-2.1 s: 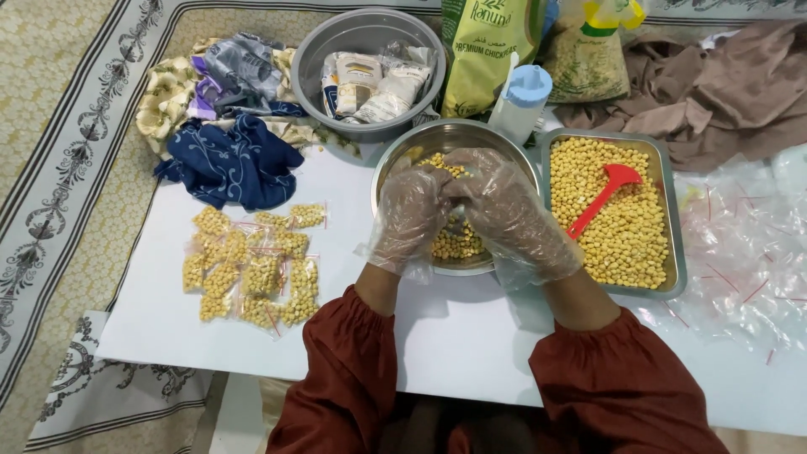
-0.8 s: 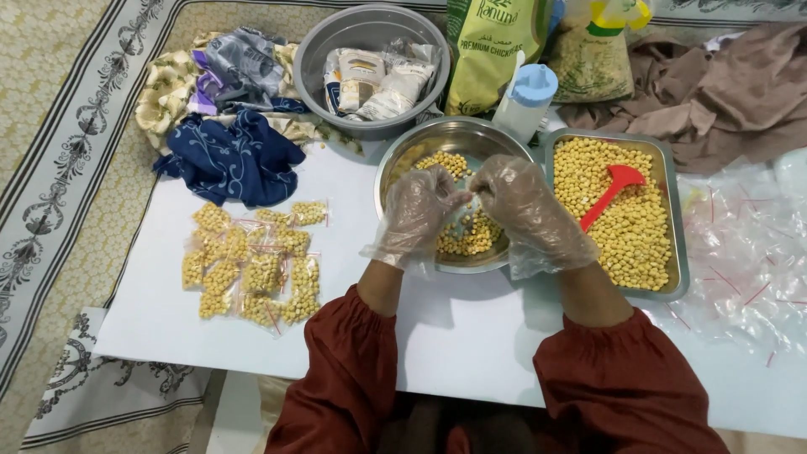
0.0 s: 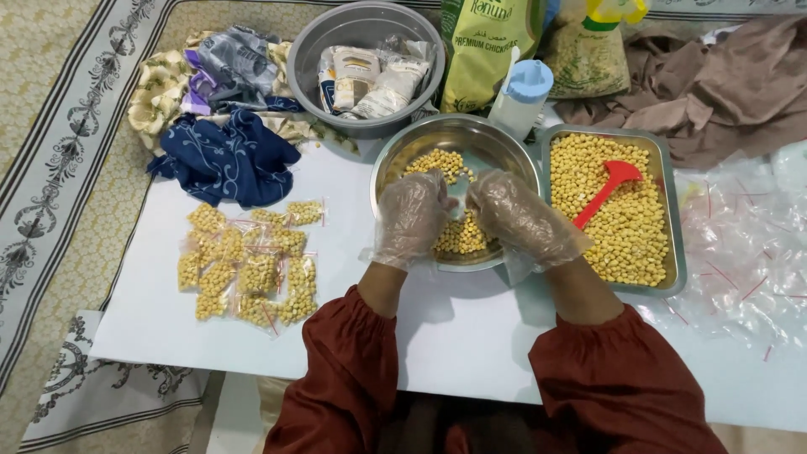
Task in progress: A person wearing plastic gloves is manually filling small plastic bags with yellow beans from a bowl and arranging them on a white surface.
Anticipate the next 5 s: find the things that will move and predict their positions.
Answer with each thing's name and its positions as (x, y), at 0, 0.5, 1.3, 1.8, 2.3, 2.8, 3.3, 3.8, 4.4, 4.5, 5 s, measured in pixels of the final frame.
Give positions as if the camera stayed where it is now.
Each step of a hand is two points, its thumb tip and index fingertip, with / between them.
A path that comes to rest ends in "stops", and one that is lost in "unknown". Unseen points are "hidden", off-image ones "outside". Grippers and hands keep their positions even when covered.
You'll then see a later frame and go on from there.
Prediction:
left hand: (458, 200)/(443, 200) (472, 207)/(457, 202) (476, 198)/(464, 196) (445, 195)/(433, 196) (467, 201)/(452, 204) (453, 201)/(437, 202) (456, 200)/(439, 201) (459, 201)/(441, 200) (445, 178)/(434, 183) (449, 180)/(436, 186) (471, 201)/(461, 201)
right hand: (480, 204)/(478, 201) (467, 185)/(472, 171) (445, 183)/(446, 170) (456, 224)/(460, 216) (446, 183)/(445, 177) (476, 213)/(478, 220) (471, 174)/(472, 162) (474, 204)/(476, 198) (455, 236)/(450, 214) (449, 229)/(449, 215) (458, 183)/(454, 178)

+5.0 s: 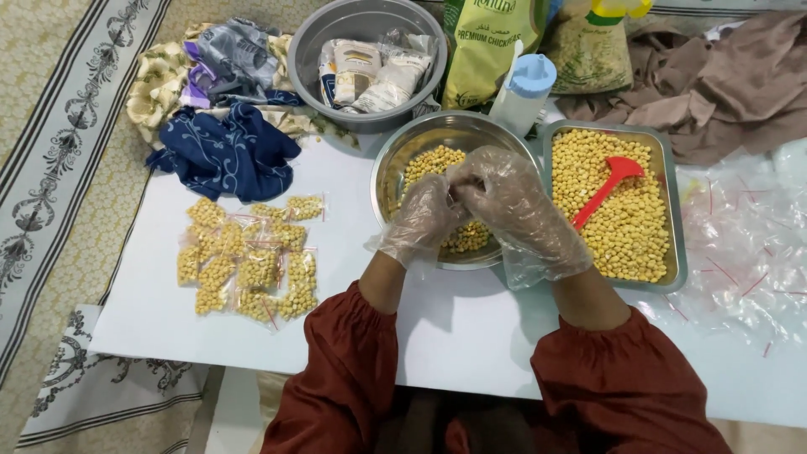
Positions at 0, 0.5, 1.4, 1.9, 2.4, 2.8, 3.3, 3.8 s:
left hand: (470, 198)/(460, 199) (453, 191)/(441, 193) (452, 185)/(433, 191) (475, 207)/(463, 205) (440, 192)/(434, 197) (466, 207)/(454, 204) (444, 167)/(432, 176) (457, 193)/(451, 192)
right hand: (457, 181)/(454, 175) (465, 220)/(467, 213) (453, 235)/(449, 212) (479, 183)/(474, 176) (466, 244)/(473, 213) (477, 195)/(478, 193) (440, 216)/(433, 194) (485, 190)/(486, 188)

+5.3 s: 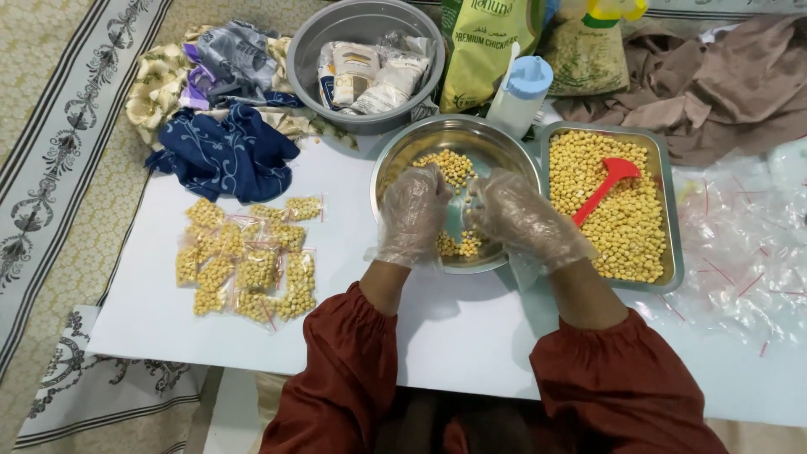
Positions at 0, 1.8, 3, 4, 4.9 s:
left hand: (445, 195)/(440, 198) (465, 203)/(454, 202) (494, 211)/(482, 192) (473, 205)/(466, 205) (458, 202)/(450, 201)
right hand: (470, 212)/(476, 193) (478, 195)/(477, 191) (465, 179)/(459, 180) (465, 178)/(459, 179) (471, 207)/(476, 197)

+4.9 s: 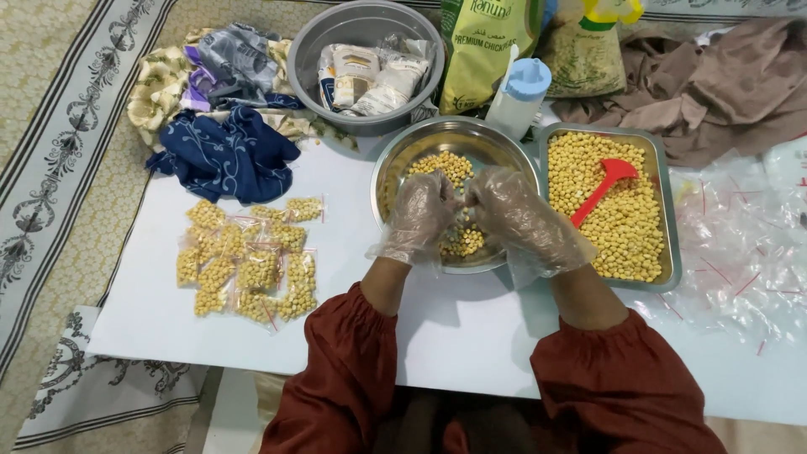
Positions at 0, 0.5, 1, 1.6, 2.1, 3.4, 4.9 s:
left hand: (457, 201)/(450, 200) (462, 202)/(455, 202) (453, 194)/(446, 196) (458, 208)/(449, 205) (449, 200)/(444, 201) (469, 174)/(454, 181) (473, 179)/(460, 164)
right hand: (471, 207)/(476, 197) (483, 186)/(485, 175) (469, 233)/(464, 216) (453, 189)/(481, 177) (461, 216)/(460, 210) (443, 214)/(451, 199) (459, 203)/(462, 200)

